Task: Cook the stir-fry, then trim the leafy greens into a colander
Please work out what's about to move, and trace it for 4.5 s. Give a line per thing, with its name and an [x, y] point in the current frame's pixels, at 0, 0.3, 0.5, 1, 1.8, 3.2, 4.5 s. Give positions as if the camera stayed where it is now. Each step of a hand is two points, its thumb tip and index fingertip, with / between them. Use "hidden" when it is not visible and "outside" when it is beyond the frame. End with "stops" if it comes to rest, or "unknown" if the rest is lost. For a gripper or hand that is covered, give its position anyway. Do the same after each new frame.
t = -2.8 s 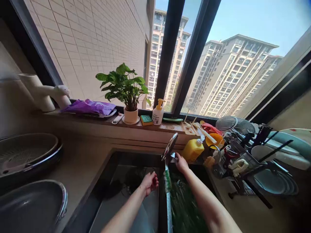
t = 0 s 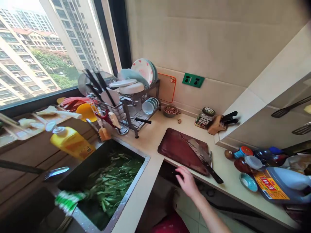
red chili peppers: hidden hidden [184, 146] [190, 147] [189, 146] [188, 146] [225, 171]
black-handled cleaver: [203, 157] [202, 150] [205, 148] [205, 149] [199, 143] [203, 141] [240, 188]
right hand: [178, 175]/[176, 170] [208, 166]/[207, 158] [211, 165]/[208, 157] [209, 165]/[206, 163] [205, 158]/[204, 159] [205, 153]/[204, 157] [236, 207]/[228, 208]

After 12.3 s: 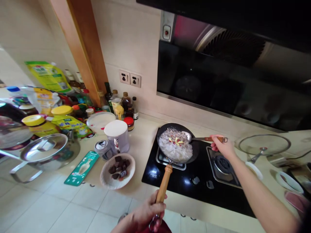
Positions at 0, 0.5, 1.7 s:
metal ladle with wooden handle: [200, 139] [200, 152] [201, 151]
right hand: [212, 137]/[210, 137] [212, 161]/[207, 157] [207, 159]/[203, 153]

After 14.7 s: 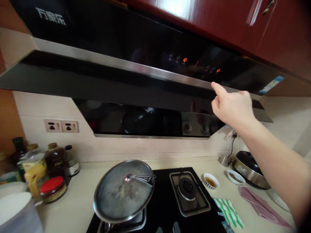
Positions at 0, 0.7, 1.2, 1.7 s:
right hand: [219, 95]/[217, 81] outside [145, 189]/[146, 178] [141, 184]/[139, 179]

